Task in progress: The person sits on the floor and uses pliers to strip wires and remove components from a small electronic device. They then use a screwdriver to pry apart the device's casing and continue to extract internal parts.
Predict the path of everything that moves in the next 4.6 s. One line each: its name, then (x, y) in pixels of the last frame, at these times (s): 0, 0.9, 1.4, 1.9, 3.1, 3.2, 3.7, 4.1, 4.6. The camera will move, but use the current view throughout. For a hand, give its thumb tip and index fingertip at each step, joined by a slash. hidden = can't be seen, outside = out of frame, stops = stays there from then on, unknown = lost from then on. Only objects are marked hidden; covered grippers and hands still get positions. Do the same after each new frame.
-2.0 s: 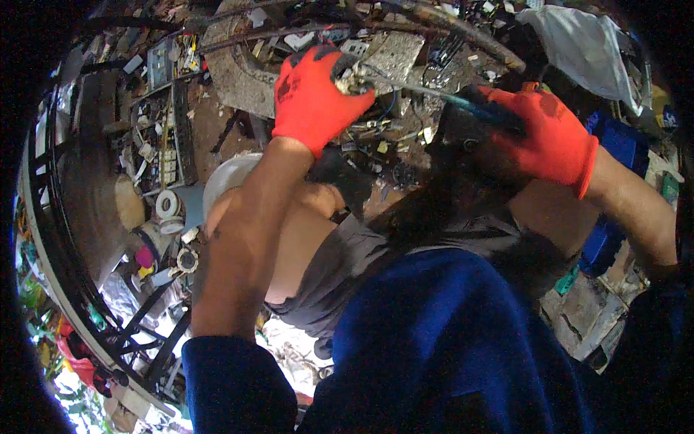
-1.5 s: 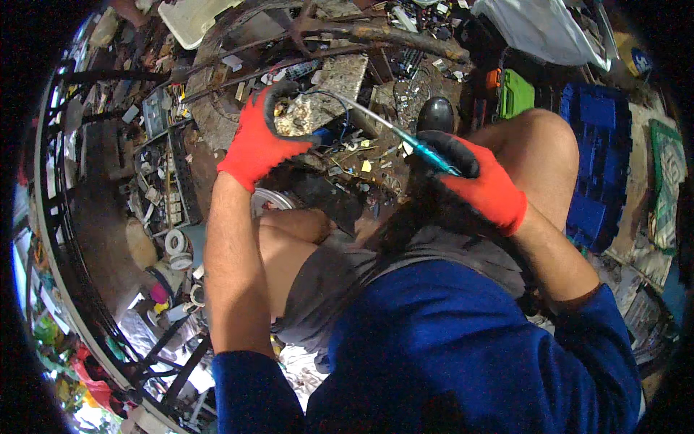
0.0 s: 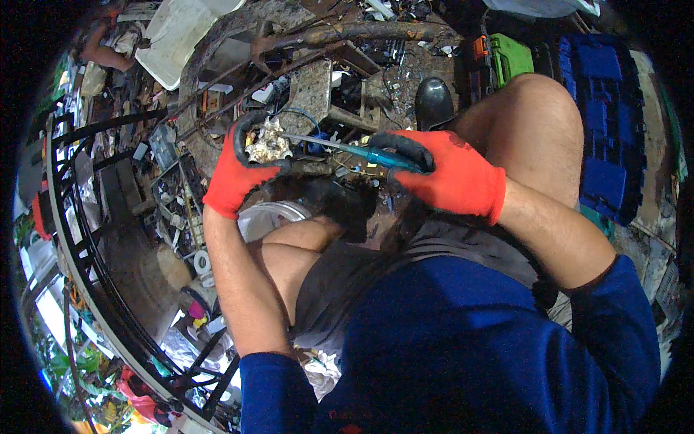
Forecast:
teal-handled screwdriver: (357, 150) (355, 130) (351, 128) (350, 128) (358, 144) stops
small metal electronic component: (267, 141) (277, 138) (282, 135) (274, 128) (280, 123) stops
left hand: (276, 170)/(259, 120) (277, 166)/(261, 116) (285, 163)/(263, 112) (281, 151)/(253, 114) (281, 152)/(259, 103) (280, 153)/(259, 104) (275, 158)/(259, 107) stops
right hand: (400, 179)/(380, 151) (399, 158)/(388, 129) (400, 157)/(390, 127) (401, 157)/(394, 134) (410, 164)/(400, 142) stops

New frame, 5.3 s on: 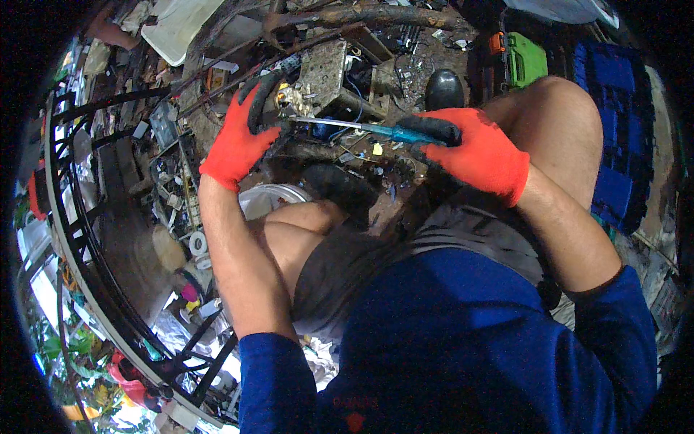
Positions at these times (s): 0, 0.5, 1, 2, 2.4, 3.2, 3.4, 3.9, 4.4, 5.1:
teal-handled screwdriver: (371, 128) (369, 126) (365, 127) (357, 104) (355, 96) (381, 107) (374, 99) (378, 91) (372, 83) (376, 71)
small metal electronic component: (291, 103) (287, 97) (288, 98) (291, 95) (292, 92) (308, 104) (308, 101) (308, 93) stops
left hand: (276, 131)/(265, 83) (292, 126)/(274, 77) (290, 124)/(273, 76) (290, 120)/(275, 69) (291, 117)/(278, 66) (304, 129)/(294, 74) (304, 126)/(292, 70) (305, 124)/(291, 66) stops
right hand: (426, 149)/(413, 125) (424, 149)/(413, 125) (419, 151)/(409, 129) (413, 122)/(408, 116) (415, 120)/(396, 85) (464, 125)/(444, 114) (437, 111)/(425, 87) (455, 106)/(433, 90) (422, 80)/(416, 47) (425, 70)/(413, 30)

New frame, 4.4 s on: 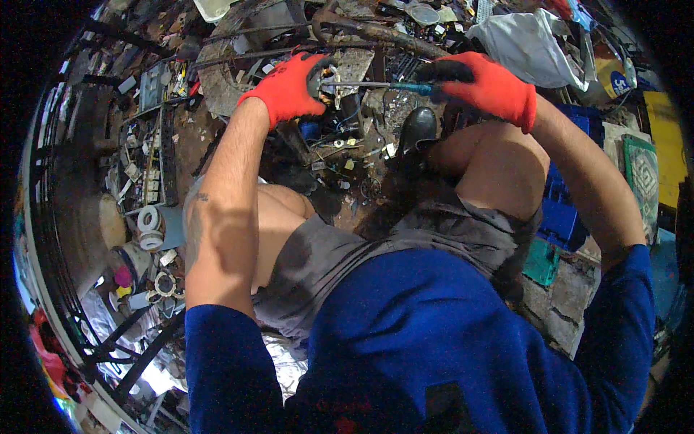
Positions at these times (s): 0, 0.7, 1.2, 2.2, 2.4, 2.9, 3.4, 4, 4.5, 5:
teal-handled screwdriver: (397, 86) (397, 81) (397, 81) (394, 80) (401, 79) (400, 77) (395, 70) (391, 64) stops
small metal electronic component: (327, 84) (327, 82) (327, 81) (321, 80) (329, 78) (326, 79) (322, 77) (320, 75) (318, 72) (331, 74)
right hand: (438, 92)/(436, 72) (438, 89)/(434, 60) (439, 95)/(432, 61) (437, 93)/(433, 68) (451, 80)/(445, 63) (435, 79)/(436, 61) (442, 77)/(437, 56) (437, 76)/(425, 40) (443, 77)/(423, 38) (447, 70)/(431, 43)

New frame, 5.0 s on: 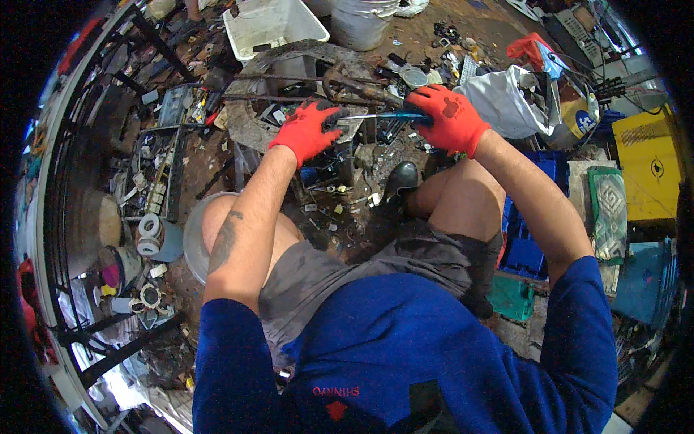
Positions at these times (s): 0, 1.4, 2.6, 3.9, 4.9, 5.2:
teal-handled screwdriver: (383, 115) (390, 108) (384, 111) (405, 117) (387, 122) (386, 122)
small metal electronic component: (334, 123) (324, 119) (323, 118) (327, 117) (319, 125) (322, 125)
left hand: (335, 130)/(334, 107) (322, 129)/(323, 107) (322, 125)/(321, 105) (314, 126)/(319, 102) (326, 138)/(308, 107) (331, 137)/(311, 107)
right hand: (423, 123)/(411, 101) (434, 106)/(433, 89) (429, 113)/(430, 93) (444, 124)/(439, 112) (430, 130)/(430, 116) (431, 129)/(431, 112)

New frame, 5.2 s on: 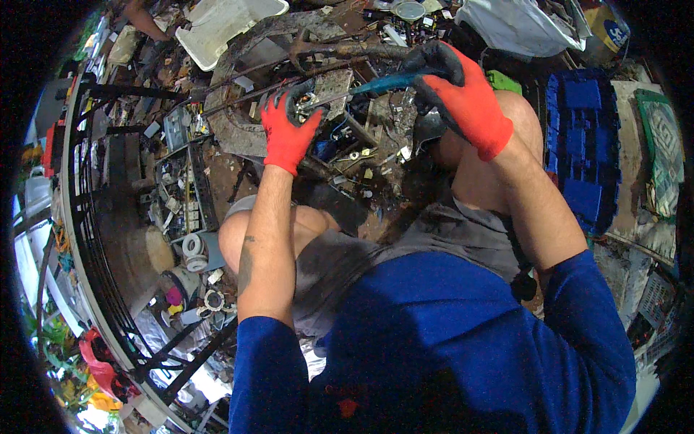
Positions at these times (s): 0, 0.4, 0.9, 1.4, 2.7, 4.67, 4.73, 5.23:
teal-handled screwdriver: (362, 88) (360, 93) (361, 90) (361, 87) (377, 78) (395, 64) stops
left hand: (321, 115)/(288, 92) (321, 113)/(287, 90) (321, 112)/(286, 88) (321, 111)/(290, 87) (335, 105)/(300, 82) (353, 99)/(350, 79) stops
right hand: (421, 78)/(416, 55) (414, 85)/(415, 59) (420, 76)/(418, 60) (424, 74)/(420, 47) (446, 66)/(444, 36) unknown

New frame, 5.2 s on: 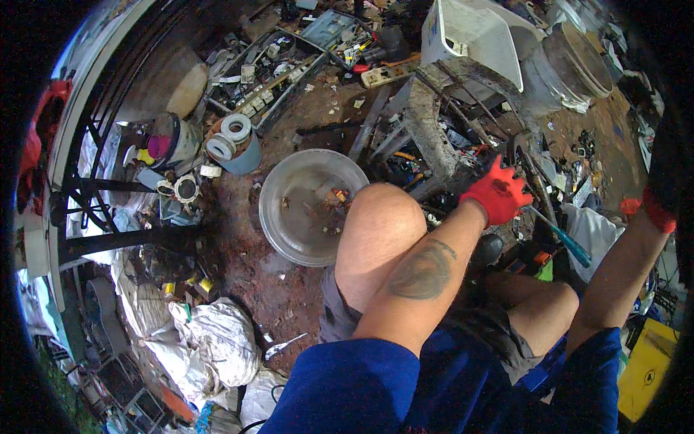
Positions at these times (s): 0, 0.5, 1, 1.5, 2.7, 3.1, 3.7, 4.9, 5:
teal-handled screwdriver: (556, 230) (559, 233) (558, 225) (559, 223) (570, 246) (561, 238) (540, 222) stops
small metal electronic component: hidden hidden hidden hidden hidden hidden (502, 196) (488, 177) (488, 173)
left hand: (517, 212)/(525, 201) (517, 215)/(527, 203) (518, 217)/(520, 204) (518, 213)/(522, 198) (512, 219)/(520, 204) (496, 201)/(508, 187) (501, 205)/(510, 187) (484, 191)/(497, 155) (483, 187)/(495, 147)

